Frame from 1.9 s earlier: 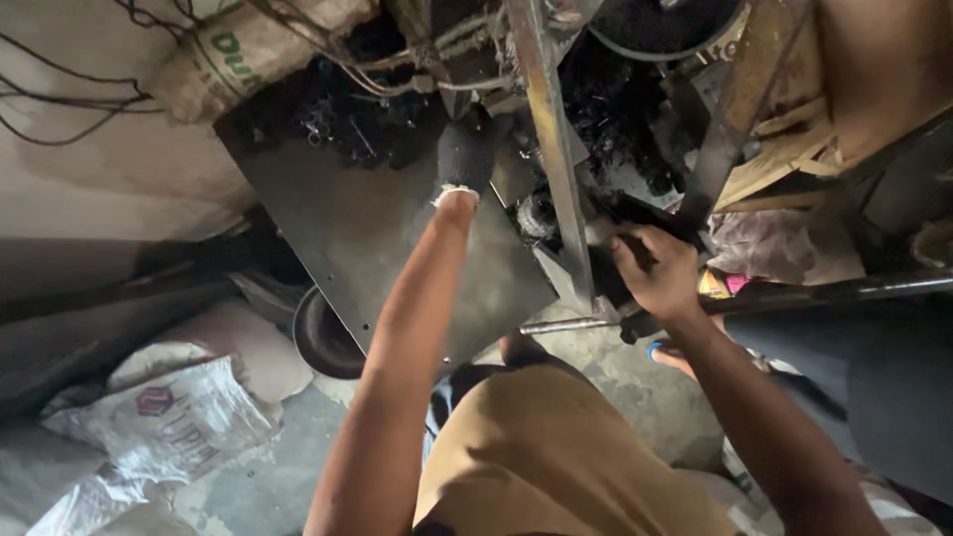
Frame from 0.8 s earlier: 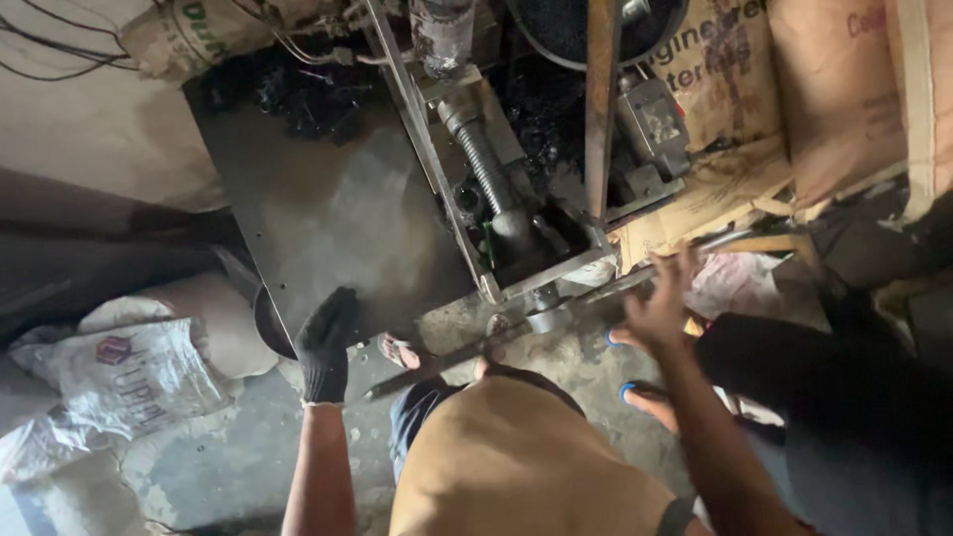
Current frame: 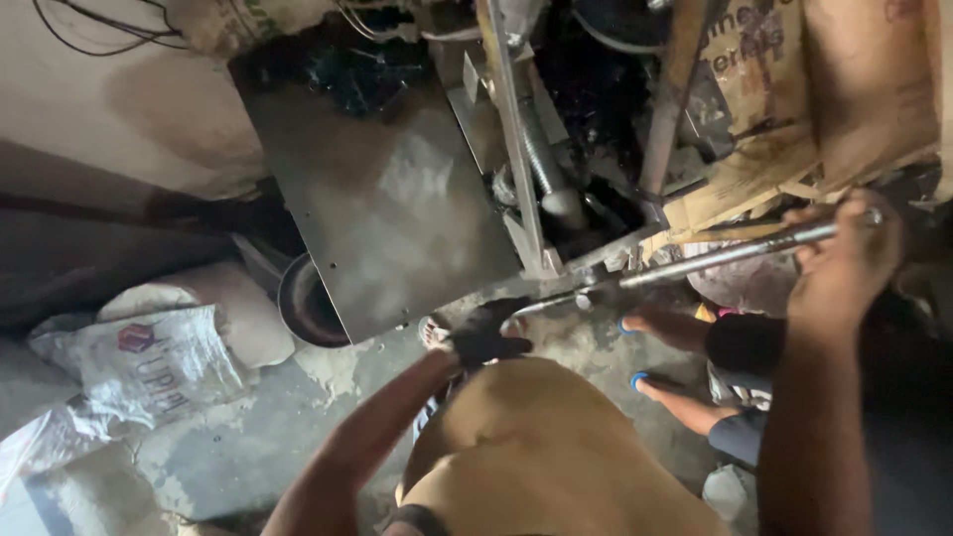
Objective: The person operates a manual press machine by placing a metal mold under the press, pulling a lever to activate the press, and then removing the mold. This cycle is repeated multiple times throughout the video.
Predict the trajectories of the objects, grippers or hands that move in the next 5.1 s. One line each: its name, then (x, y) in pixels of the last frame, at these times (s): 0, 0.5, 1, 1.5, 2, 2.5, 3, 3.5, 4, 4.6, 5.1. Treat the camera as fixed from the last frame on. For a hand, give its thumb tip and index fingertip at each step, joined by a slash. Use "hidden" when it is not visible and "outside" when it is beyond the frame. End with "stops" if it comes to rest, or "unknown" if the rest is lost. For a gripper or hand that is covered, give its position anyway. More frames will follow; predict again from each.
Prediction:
long steel crank bar: (603, 290) (616, 302) (596, 302) (579, 293) (563, 289) (564, 300) (576, 299) (580, 296) stops
control lever with black knob: hidden hidden hidden hidden (758, 118) (726, 105) (735, 100) (736, 97) (734, 92) (738, 95) (748, 102)
left hand: (522, 347)/(522, 314) (523, 344)/(508, 343) (488, 375)/(462, 382) (514, 333)/(503, 337) (509, 331)/(504, 330) (509, 342)/(505, 340) (529, 338)/(517, 342) stops
right hand: (849, 213)/(856, 207) (850, 200)/(860, 189) (773, 188)/(738, 196) (750, 196)/(737, 193) (723, 113)/(728, 96) (693, 95)/(693, 88) (703, 90)/(700, 88) (703, 87)/(702, 83) (703, 83)/(701, 78) (710, 83)/(707, 75) (726, 77)/(710, 76)

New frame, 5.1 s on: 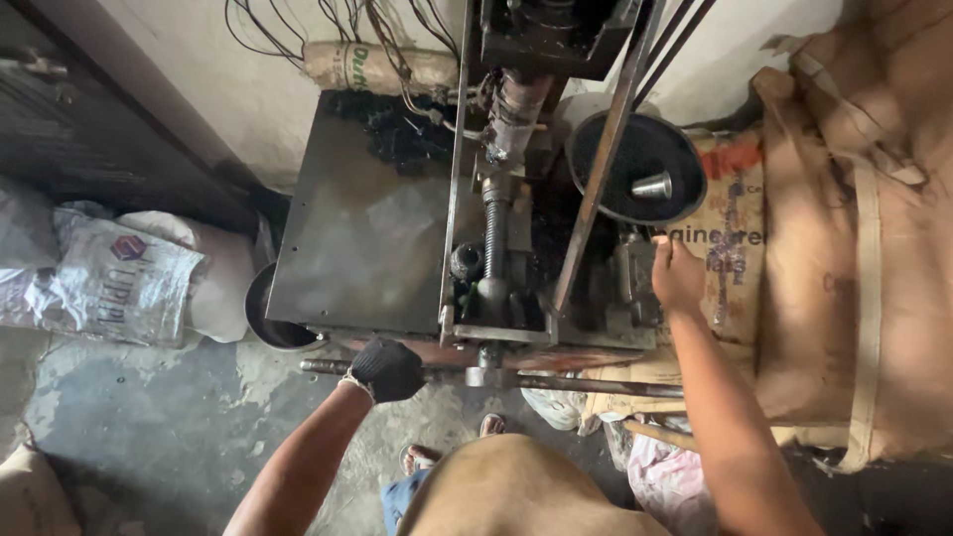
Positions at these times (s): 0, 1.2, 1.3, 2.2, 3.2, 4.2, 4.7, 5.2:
long steel crank bar: (488, 378) (504, 359) (507, 360) (511, 389) (508, 368) (513, 364) (527, 381) (481, 349)
control lever with black knob: (664, 253) (674, 313) (676, 313) (695, 299) hidden hidden hidden hidden
left hand: (418, 376)/(408, 376) (420, 366)/(414, 366) (423, 365)/(414, 366) (368, 362)/(360, 360) (358, 346)/(348, 344) (399, 353)/(405, 343) (331, 283)/(342, 278) (327, 287)/(336, 280)
right hand: (662, 237)/(656, 236) (670, 299)/(670, 288) (679, 302)/(678, 293) (570, 164)/(568, 159) (766, 39)/(779, 19) (628, 341)/(624, 341) (453, 336)/(463, 334) (661, 322)/(667, 314)

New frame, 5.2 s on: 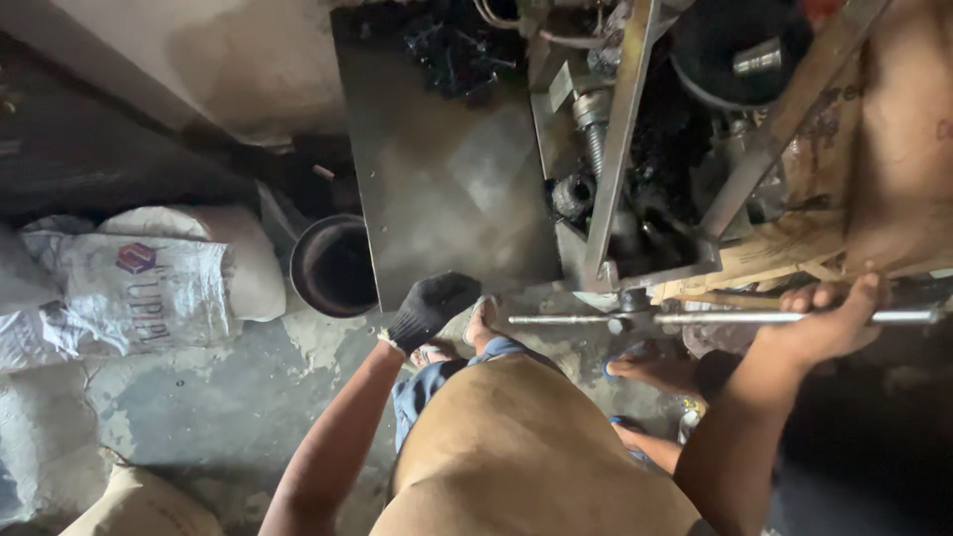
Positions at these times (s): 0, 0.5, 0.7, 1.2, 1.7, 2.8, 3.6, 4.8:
two-part metal mold: (575, 85) (575, 85) (561, 97) (534, 107) (458, 228) (490, 237) (446, 238) (448, 245)
left hand: (474, 300)/(475, 287) (560, 188)/(553, 170) (587, 105)/(553, 71) (546, 107)/(541, 83) (472, 254)/(437, 208) (504, 258)/(509, 183) (429, 285)/(378, 209) (433, 286)/(390, 226)
right hand: (879, 284)/(874, 270) (737, 106)/(745, 90) (641, 66)/(642, 75) (661, 88)/(650, 87) (637, 239)/(633, 234) (637, 223)/(640, 222) (485, 224)/(496, 216) (504, 251)/(467, 207)

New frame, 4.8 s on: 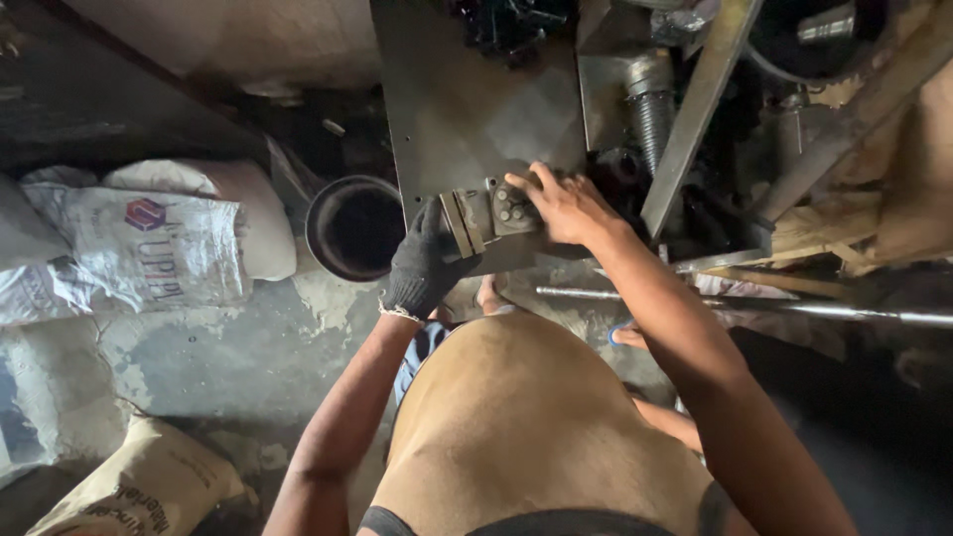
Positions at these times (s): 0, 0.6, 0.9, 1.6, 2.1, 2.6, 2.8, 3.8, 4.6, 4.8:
long steel crank bar: (688, 301) (688, 301) (688, 301) (688, 301) (688, 301) (688, 301) (688, 301) (689, 296) (685, 302) (668, 294)
two-part metal mold: (485, 214) (480, 215) (499, 206) (601, 60) (606, 59) (603, 49) (618, 40) (631, 49) stops
left hand: (477, 261)/(432, 196) (479, 250)/(458, 185) (515, 221)/(483, 186) (601, 86)/(581, 34) (607, 71)/(594, 67) (623, 66)/(605, 64) (611, 92)/(602, 70) (484, 250)/(487, 233) (552, 324)/(535, 315) (519, 323)/(503, 318)
right hand: (547, 223)/(511, 176) (500, 240)/(495, 182) (630, 243)/(635, 223) (704, 208)/(715, 195) (701, 209)/(709, 203) (709, 197)/(712, 198) (772, 197)/(769, 178) (655, 317)/(639, 315) (929, 265)/(932, 256) (878, 255)/(862, 250)

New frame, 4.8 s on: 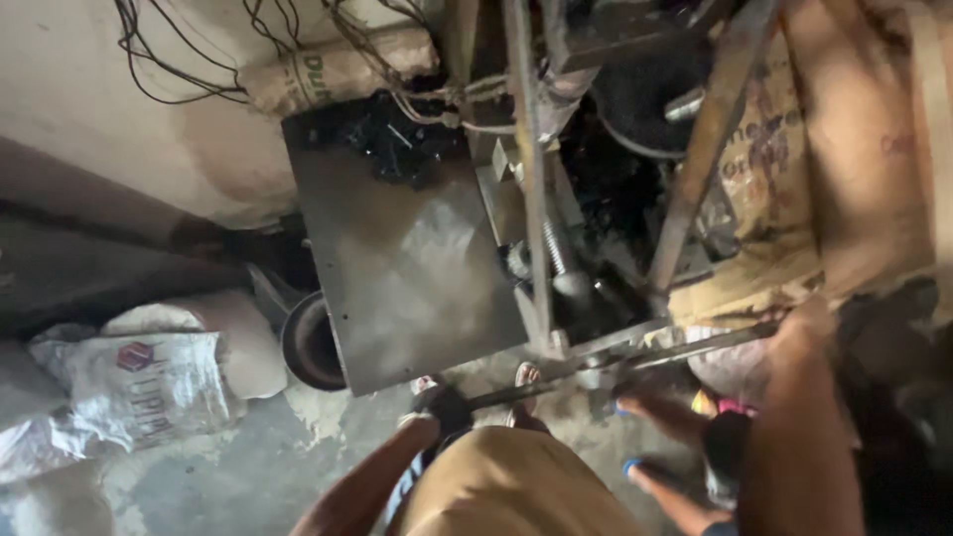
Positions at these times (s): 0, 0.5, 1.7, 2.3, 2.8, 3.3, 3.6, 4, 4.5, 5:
long steel crank bar: (599, 371) (606, 369) (571, 372) (582, 373) (584, 370) (586, 369) (587, 370) (589, 370) (589, 368) (600, 383)
control lever with black knob: hidden hidden (724, 202) (725, 200) (729, 197) (727, 196) (729, 196) (730, 193) (731, 194) (773, 223)
left hand: (469, 417)/(457, 413) (479, 422)/(466, 415) (515, 408)/(510, 406) (537, 410)/(523, 409) (540, 405)/(522, 406) (539, 403)/(524, 407) stops
right hand: (809, 299)/(793, 295) (788, 283)/(757, 283) (720, 197)/(719, 187) (720, 196)/(714, 186) (721, 194)/(719, 183) (719, 194)/(718, 181) (720, 192)/(720, 180) (722, 190)/(721, 179) (725, 186)/(720, 178) (787, 191)/(774, 176)

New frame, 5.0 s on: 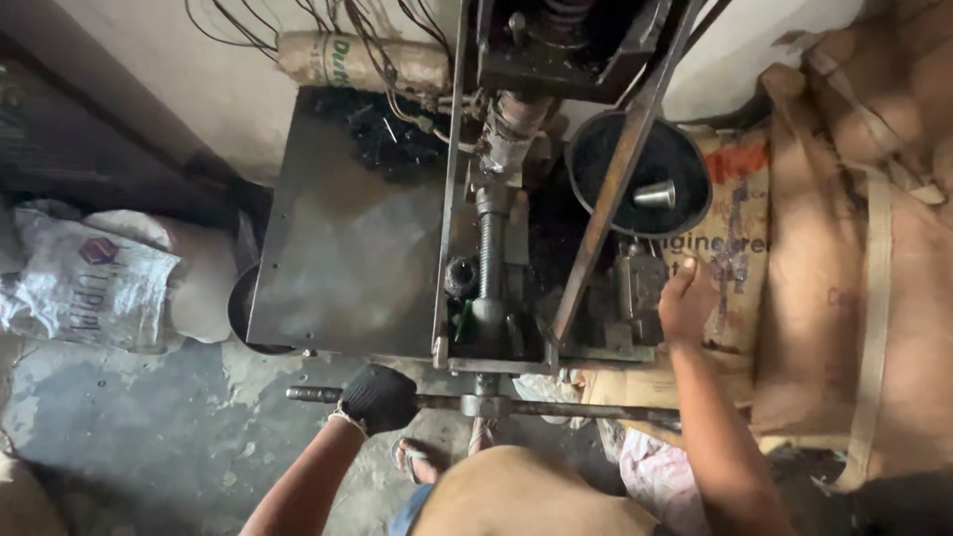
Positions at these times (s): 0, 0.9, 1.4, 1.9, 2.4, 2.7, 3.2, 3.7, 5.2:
long steel crank bar: (485, 405) (482, 375) (488, 374) (497, 385) (495, 380) (493, 375) (493, 389) (495, 389) (502, 367)
control lever with black knob: (675, 289) (663, 326) (658, 328) (660, 344) (668, 337) hidden hidden hidden (671, 297)
small steel cup: (655, 195) (655, 195) (655, 195) (655, 195) (655, 195) (655, 195) (653, 179) (639, 185) outside
left hand: (412, 399)/(402, 399) (412, 375)/(401, 372) (422, 380)/(409, 376) (430, 385)/(416, 383) (429, 381)/(416, 379) (428, 372)/(415, 372) (430, 382)/(421, 380) (434, 382)/(426, 380) (435, 365)/(427, 363)
right hand: (688, 258)/(684, 248) (667, 314)/(664, 300) (664, 318)/(662, 306) (673, 327)/(666, 313) (677, 322)/(676, 307) (677, 286)/(679, 282) (660, 175)/(660, 182) (645, 174)/(645, 189) outside

